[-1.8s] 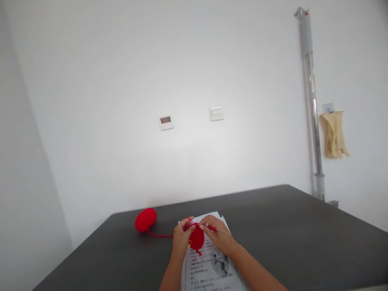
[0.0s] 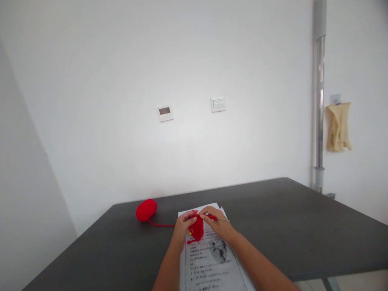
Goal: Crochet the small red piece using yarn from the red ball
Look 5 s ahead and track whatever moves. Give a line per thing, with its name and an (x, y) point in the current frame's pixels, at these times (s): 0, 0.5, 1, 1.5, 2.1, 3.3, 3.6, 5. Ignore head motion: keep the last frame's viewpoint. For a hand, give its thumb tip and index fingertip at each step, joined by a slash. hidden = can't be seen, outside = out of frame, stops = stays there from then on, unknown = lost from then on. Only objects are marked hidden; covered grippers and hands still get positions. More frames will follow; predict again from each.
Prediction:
small red crochet piece: (196, 228) (198, 223) (196, 224) (195, 228) (194, 230) (193, 230) (190, 229) (189, 240)
left hand: (198, 218)/(199, 212) (196, 213)/(200, 211) (192, 209)/(198, 214) (191, 207)/(199, 216) (198, 219)/(198, 211) (198, 219)/(199, 213) (196, 219)/(197, 213) (196, 232)/(198, 231)
right hand: (202, 214)/(200, 217) (203, 213)/(200, 213) (203, 213)/(200, 213) (200, 215)/(199, 218) (201, 215)/(199, 217) (202, 212)/(201, 216) (204, 211)/(202, 215) (207, 214)/(208, 222)

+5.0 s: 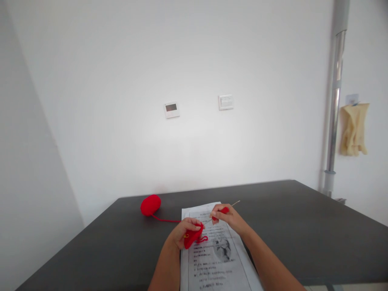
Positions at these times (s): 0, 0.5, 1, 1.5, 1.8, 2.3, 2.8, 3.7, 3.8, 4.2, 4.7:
small red crochet piece: (193, 236) (192, 237) (197, 231) (198, 227) (200, 226) (200, 226) (199, 228) (197, 227) (197, 228) (200, 227) (199, 224)
crochet hook with red grip: (222, 211) (223, 211) (221, 208) (216, 217) (216, 223) (215, 225) (214, 226) (214, 226) (215, 227) (215, 225) (215, 224)
left hand: (200, 229)/(202, 228) (200, 229)/(201, 233) (201, 221)/(201, 220) (203, 217)/(204, 213) (204, 216)/(204, 214) (201, 211)/(203, 215) (200, 214)/(204, 214) (202, 215)/(203, 211) (202, 215)/(203, 211) (200, 215)/(202, 211) (198, 210)/(201, 211)
right hand: (212, 212)/(213, 220) (213, 213)/(213, 220) (211, 207)/(209, 213) (206, 215)/(201, 214) (205, 217)/(198, 217) (203, 217)/(197, 217) (203, 218)/(197, 218) (203, 219)/(197, 218) (203, 219)/(197, 218) (204, 217)/(197, 215) (205, 217)/(198, 214)

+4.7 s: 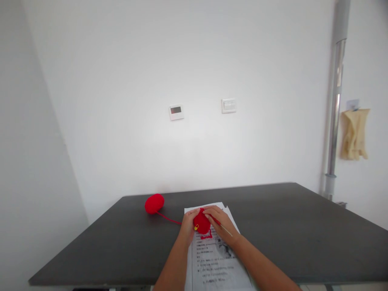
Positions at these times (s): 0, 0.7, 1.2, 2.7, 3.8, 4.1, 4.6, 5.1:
crochet hook with red grip: (218, 222) (219, 220) (221, 215) (223, 214) (219, 220) stops
left hand: (201, 209)/(204, 210) (205, 215)/(206, 209) (207, 216)/(207, 209) (202, 214)/(203, 209) (205, 214)/(204, 207) (199, 206)/(204, 209) (199, 205)/(202, 214) (203, 213)/(204, 208)
right hand: (208, 215)/(201, 212) (208, 214)/(202, 211) (210, 211)/(205, 209) (210, 212)/(208, 217) (208, 216)/(204, 216) stops

